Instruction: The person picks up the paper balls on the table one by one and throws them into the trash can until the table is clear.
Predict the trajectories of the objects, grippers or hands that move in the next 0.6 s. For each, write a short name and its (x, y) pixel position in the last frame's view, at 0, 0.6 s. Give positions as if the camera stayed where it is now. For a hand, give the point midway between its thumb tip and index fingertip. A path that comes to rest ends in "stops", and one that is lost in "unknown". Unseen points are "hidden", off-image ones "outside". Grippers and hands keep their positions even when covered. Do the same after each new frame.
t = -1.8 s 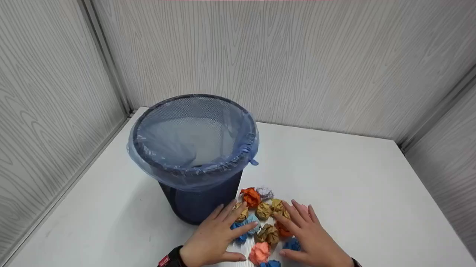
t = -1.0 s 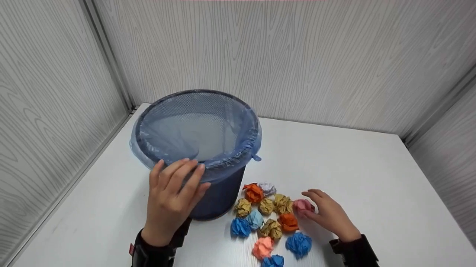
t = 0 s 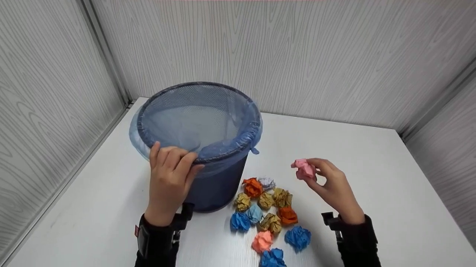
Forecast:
pink paper ball: (304, 169) (276, 127)
right hand: (301, 168) (278, 129)

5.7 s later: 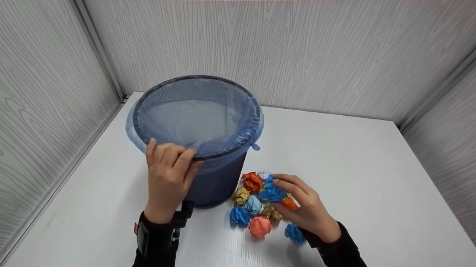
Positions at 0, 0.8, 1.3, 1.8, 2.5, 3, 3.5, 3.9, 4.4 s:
blue paper ball: (272, 191) (271, 149) (243, 120) (224, 128) hidden hidden hidden hidden hidden
right hand: (269, 192) (268, 151) (242, 120) (238, 122) (249, 129) (255, 148) (253, 163) (256, 170) (263, 177)

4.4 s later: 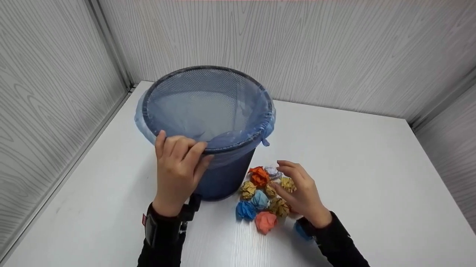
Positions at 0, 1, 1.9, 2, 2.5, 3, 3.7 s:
blue paper ball: (302, 230) (302, 230) (302, 230) (344, 242) (342, 244) (341, 225) hidden
right hand: (272, 172) (311, 193) (333, 233) (333, 238) (336, 243) (333, 222) unknown

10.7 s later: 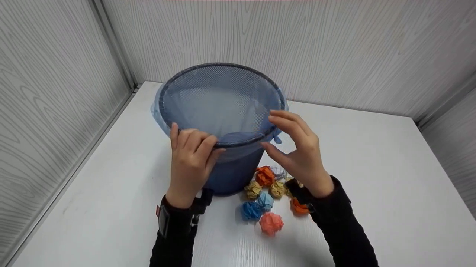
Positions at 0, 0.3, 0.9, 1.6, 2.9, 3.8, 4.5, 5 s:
orange paper ball: (299, 206) (299, 206) (299, 206) (299, 206) (301, 208) (295, 183) (294, 156) (293, 123)
right hand: (261, 128) (270, 154) (269, 180) (297, 188) (292, 206) (288, 183) (291, 156) (289, 124)

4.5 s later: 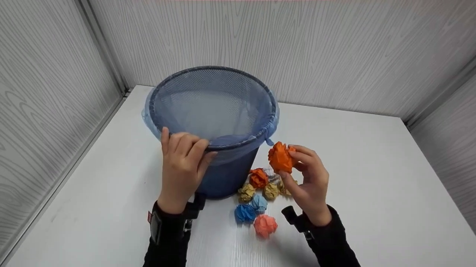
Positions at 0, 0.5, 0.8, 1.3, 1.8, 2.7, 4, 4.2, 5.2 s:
orange paper ball: (281, 158) (279, 125) (257, 116) hidden hidden hidden hidden hidden hidden
right hand: (282, 158) (280, 126) (256, 116) (247, 115) (264, 132) (268, 164) (280, 180) stops

